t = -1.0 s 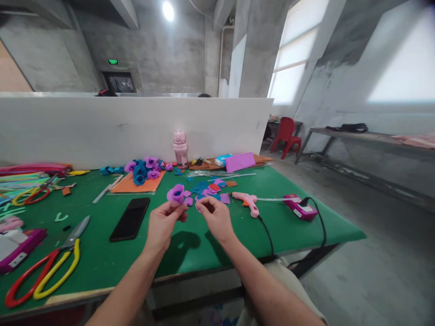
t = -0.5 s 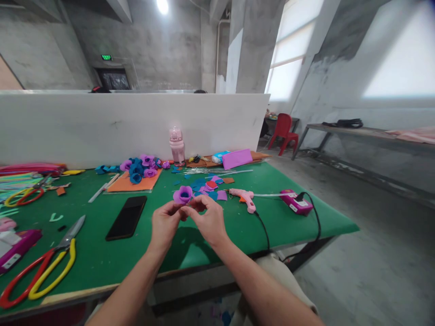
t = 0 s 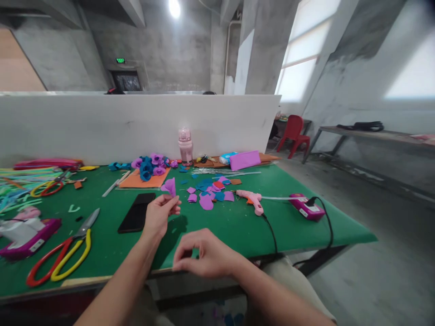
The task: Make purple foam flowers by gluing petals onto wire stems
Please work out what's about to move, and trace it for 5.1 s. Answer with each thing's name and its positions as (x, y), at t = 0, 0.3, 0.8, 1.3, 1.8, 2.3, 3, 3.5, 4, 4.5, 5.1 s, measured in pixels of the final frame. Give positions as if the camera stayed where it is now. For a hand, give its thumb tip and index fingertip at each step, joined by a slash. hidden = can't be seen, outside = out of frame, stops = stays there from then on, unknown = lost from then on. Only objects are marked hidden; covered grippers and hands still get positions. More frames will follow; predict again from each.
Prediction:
purple foam flower on wire stem: (170, 187) (162, 191) (160, 194) (160, 194) (180, 197) (179, 193) (143, 184) (155, 191) (188, 205) (199, 207) (200, 208)
left hand: (180, 197)/(176, 200) (173, 201)/(169, 204) (170, 203)/(165, 206) (171, 204)/(166, 206) (191, 210)/(185, 215) (189, 204)/(182, 209) (160, 192)/(154, 195) (167, 201)/(162, 205) (187, 212)/(190, 214) (192, 213)/(194, 216) (195, 213)/(196, 215)
right hand: (175, 267)/(175, 269) outside (202, 315)/(200, 312) outside (197, 216)/(193, 215) (190, 226)/(191, 229) (183, 262)/(180, 268) (194, 315)/(189, 315) (216, 204)/(213, 203) (214, 194)/(206, 194) (209, 200)/(203, 210)

